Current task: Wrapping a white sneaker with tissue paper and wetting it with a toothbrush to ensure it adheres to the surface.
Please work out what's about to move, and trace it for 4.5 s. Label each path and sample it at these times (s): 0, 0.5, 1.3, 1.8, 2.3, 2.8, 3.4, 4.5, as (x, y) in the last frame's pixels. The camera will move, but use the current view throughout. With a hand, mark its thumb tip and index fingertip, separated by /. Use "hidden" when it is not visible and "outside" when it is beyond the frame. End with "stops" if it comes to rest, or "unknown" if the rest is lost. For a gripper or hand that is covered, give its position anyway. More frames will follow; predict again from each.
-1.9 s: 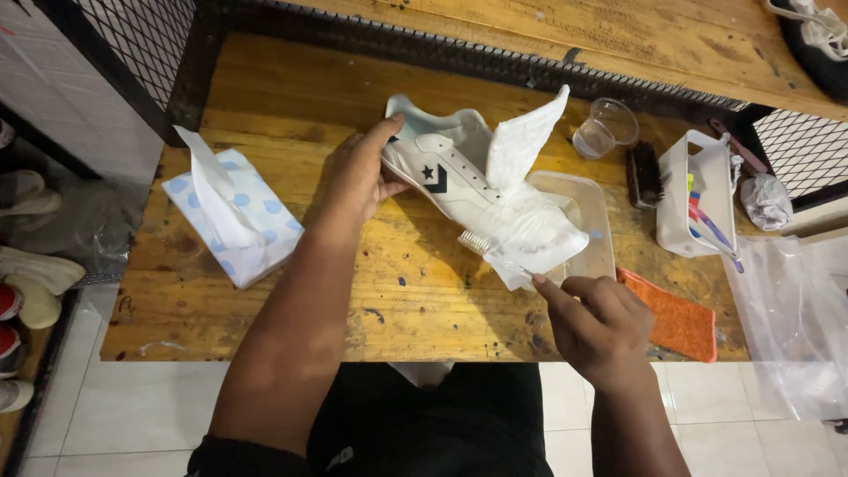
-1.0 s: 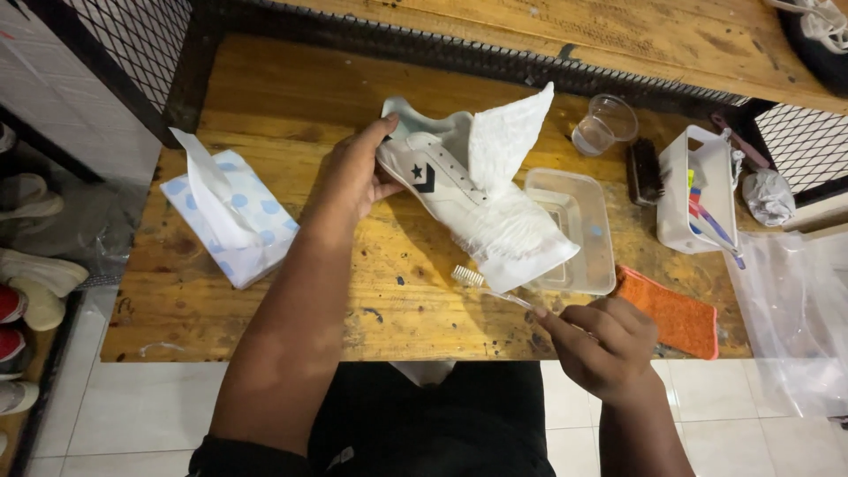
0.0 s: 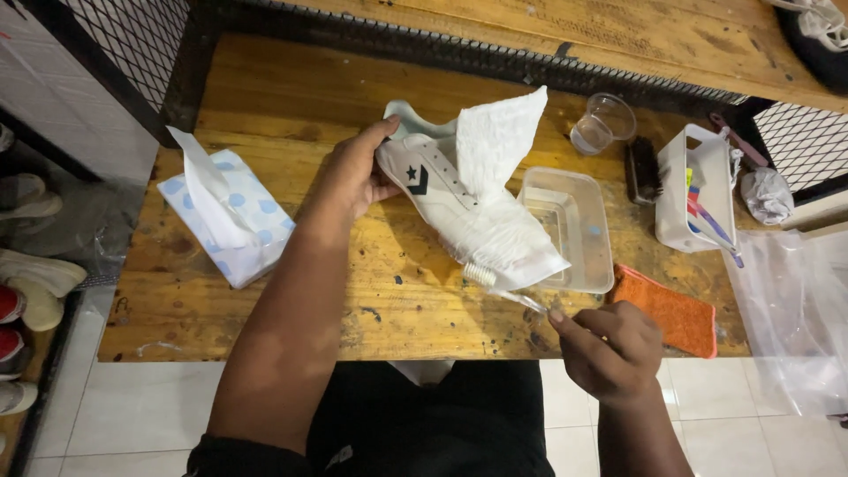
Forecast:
white sneaker wrapped in tissue paper: (465, 195) (468, 195) (464, 211) (460, 223) (459, 223) (458, 225) (458, 221) (455, 204)
clear toothbrush with white bristles: (521, 299) (520, 284) (533, 272) (547, 275) (536, 290) (518, 296) (591, 270) (568, 288)
left hand: (397, 121)/(397, 134) (399, 120)/(399, 132) (406, 124)/(403, 141) (409, 129)/(412, 143) (410, 129)/(410, 144) (414, 130)/(409, 147) (409, 127)/(408, 144) (395, 118)/(396, 129)
right hand: (565, 314)/(555, 316) (559, 305)/(554, 305) (574, 300)/(565, 292) (587, 301)/(580, 294) (577, 317)/(572, 306) (559, 317)/(552, 311) (623, 301)/(622, 294) (603, 320)/(602, 307)

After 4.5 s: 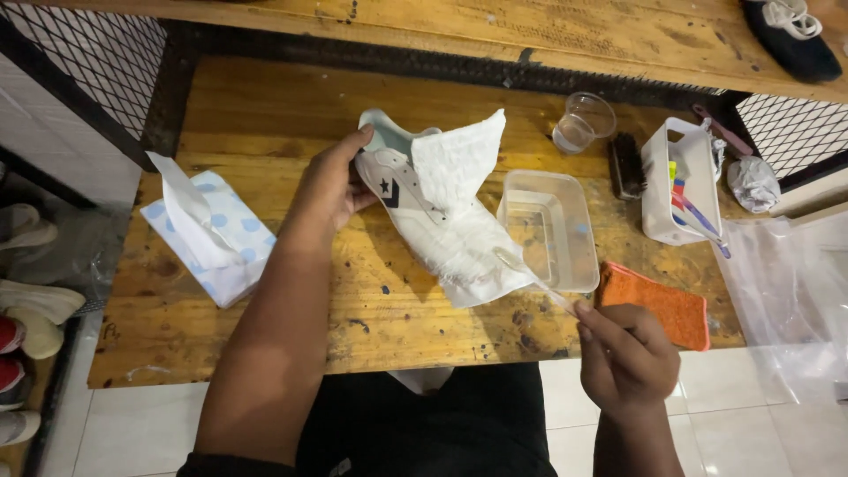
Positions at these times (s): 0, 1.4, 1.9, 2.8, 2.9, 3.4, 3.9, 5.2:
white sneaker wrapped in tissue paper: (437, 212) (448, 215) (453, 219) (452, 223) (452, 227) (456, 234) stops
clear toothbrush with white bristles: (550, 290) (526, 326) (522, 321) (513, 322) (525, 321) (532, 326) (527, 328) (540, 323)
left hand: (371, 131)/(375, 141) (386, 140)/(393, 152) (390, 142)/(398, 154) (392, 143)/(401, 154) (396, 145)/(407, 161) (404, 153)/(414, 169) stops
right hand: (586, 320)/(584, 307) (552, 335)/(555, 329) (550, 323)/(556, 325) (548, 328)/(546, 329) (554, 328)/(554, 326) (549, 334)/(551, 332) (572, 324)/(564, 329) (583, 323)/(573, 328)

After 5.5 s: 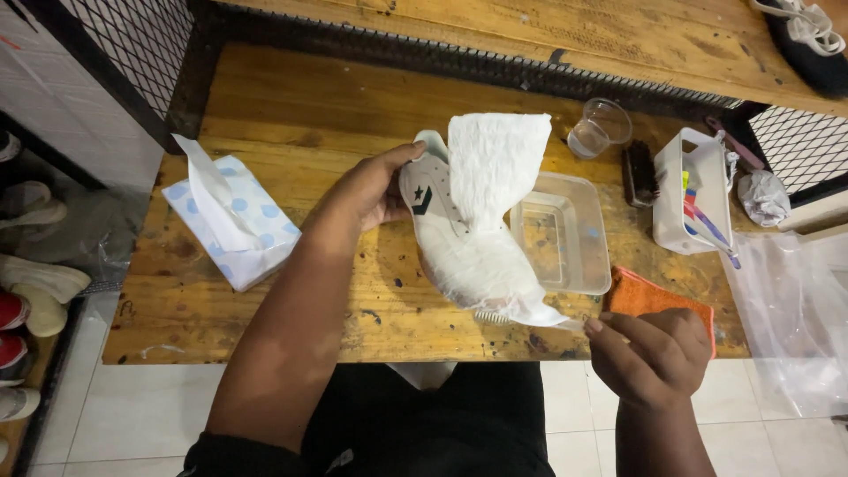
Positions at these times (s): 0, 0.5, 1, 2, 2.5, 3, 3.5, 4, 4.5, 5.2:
white sneaker wrapped in tissue paper: (473, 231) (476, 223) (478, 220) (467, 187) (466, 186) (478, 206) (484, 213) (483, 212) (484, 213) (484, 223)
clear toothbrush with white bristles: (556, 323) (556, 311) (559, 312) (596, 277) (599, 277) (561, 293) (543, 293) (536, 303) (546, 299) (569, 310)
left hand: (423, 147)/(434, 163) (422, 146)/(433, 159) (425, 147)/(432, 162) (407, 133)/(413, 146) (410, 130)/(414, 149) (418, 141)/(423, 154) (423, 143)/(427, 159) (423, 145)/(427, 160) (427, 145)/(430, 161) (430, 149)/(435, 168)
right hand: (611, 324)/(591, 327) (596, 313)/(582, 317) (580, 314)/(577, 318) (628, 270)/(615, 276) (619, 273)/(619, 273) (607, 295)/(598, 296) (588, 289)/(584, 296) (582, 314)/(577, 309) (582, 304)/(581, 307) (612, 304)/(616, 310)

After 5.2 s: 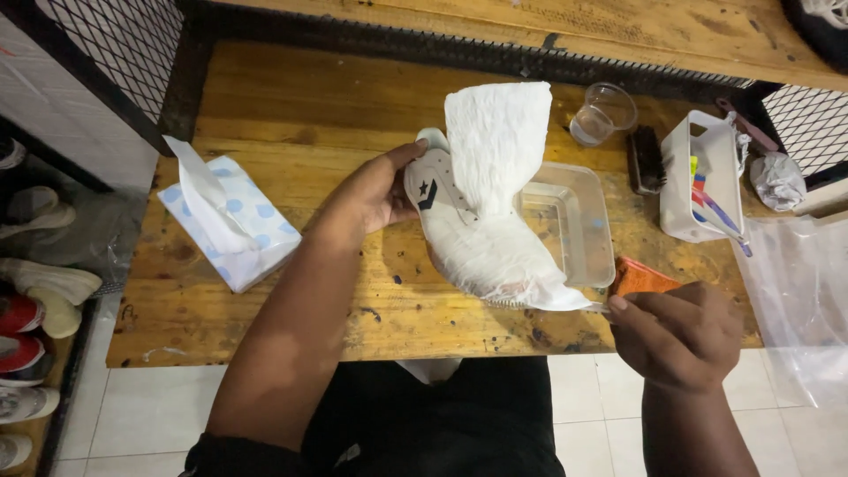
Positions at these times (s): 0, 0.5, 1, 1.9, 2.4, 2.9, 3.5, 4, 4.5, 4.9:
white sneaker wrapped in tissue paper: (484, 217) (483, 217) (486, 218) (474, 194) (465, 204) (465, 206) (449, 217) (432, 236) (420, 257) (424, 262)
clear toothbrush with white bristles: (570, 306) (569, 315) (548, 308) (566, 351) (541, 305) (528, 308) (531, 302) (495, 316) (500, 332) (510, 328)
left hand: (426, 143)/(433, 162) (429, 147)/(433, 162) (433, 147)/(435, 165) (414, 132)/(421, 149) (406, 133)/(411, 148) (406, 139)/(414, 151) (403, 156)/(410, 160) (412, 157)/(422, 165) (405, 141)/(418, 151) (415, 137)/(432, 151)
right hand: (614, 299)/(617, 305) (618, 307)/(611, 319) (590, 314)/(590, 316) (594, 355)/(587, 335) (529, 335)/(506, 358) (520, 326)/(494, 354) (523, 325)/(492, 353) (498, 328)/(474, 370) (517, 339)/(514, 379) (526, 335)/(523, 369)

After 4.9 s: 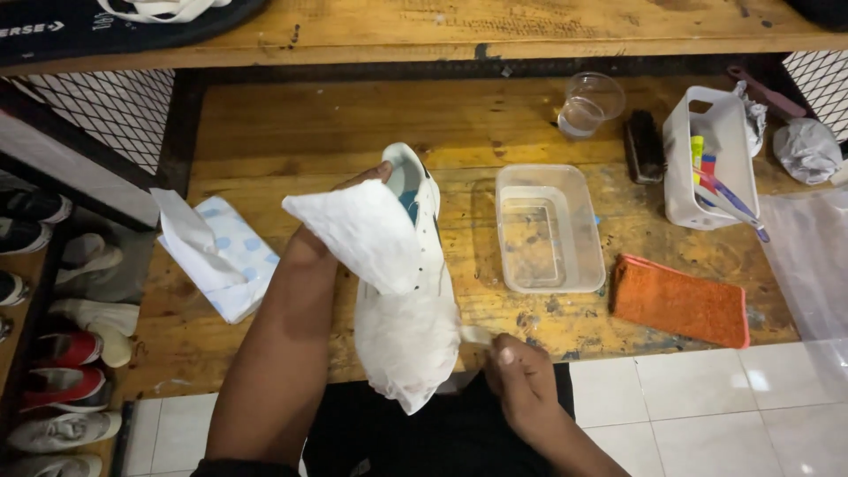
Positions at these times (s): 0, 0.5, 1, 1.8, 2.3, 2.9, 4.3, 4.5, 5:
white sneaker wrapped in tissue paper: (404, 280) (409, 285) (423, 276) (432, 266) (428, 267) (431, 264) (446, 237) (449, 231) (448, 227)
clear toothbrush with white bristles: (489, 342) (482, 335) (521, 377) (520, 347) (500, 323) (526, 352) (532, 349) (538, 341) (544, 321)
left hand: (381, 158)/(401, 169) (392, 165)/(416, 179) (393, 169)/(395, 207) (379, 208)/(385, 230) (371, 216)/(378, 236) (367, 217)/(375, 234) (379, 148)/(391, 167) (377, 147)/(393, 163) (372, 148)/(387, 159)
right hand: (503, 349)/(507, 383) (500, 344)/(503, 382) (531, 373)/(509, 392) (530, 353)/(515, 390) (514, 333)/(507, 374) (533, 348)/(514, 379) (558, 356)/(543, 383) (563, 348)/(545, 363) (565, 330)/(543, 354)

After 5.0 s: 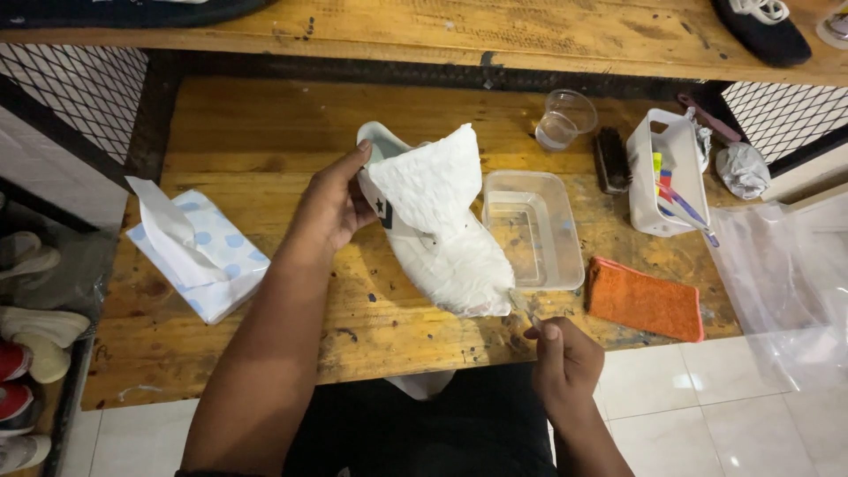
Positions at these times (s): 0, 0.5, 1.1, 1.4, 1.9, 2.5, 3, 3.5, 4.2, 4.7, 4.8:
white sneaker wrapped in tissue paper: (439, 227) (432, 239) (434, 254) (436, 261) (438, 259) (436, 254) (424, 268) (420, 264) (408, 258) (413, 259) (418, 257)
clear toothbrush with white bristles: (531, 317) (538, 354) (535, 350) (535, 354) (521, 372) (519, 367) (537, 346) (531, 357) (475, 357) (504, 371) (486, 372)
left hand: (368, 146)/(380, 159) (374, 161)/(384, 172) (387, 178)/(379, 196) (397, 177)/(398, 195) (399, 174)/(401, 192) (394, 176)/(400, 193) (395, 182)/(396, 197) (398, 180)/(400, 196) (404, 174)/(409, 191) stops
right hand: (552, 324)/(530, 349) (564, 353)/(542, 343) (572, 352)/(580, 322) (576, 347)/(583, 320) (562, 359)/(568, 335) (560, 353)/(568, 333) (571, 331)/(576, 314) (570, 343)/(576, 320) (482, 375)/(461, 413) (510, 379)/(495, 410) (497, 373)/(501, 400)

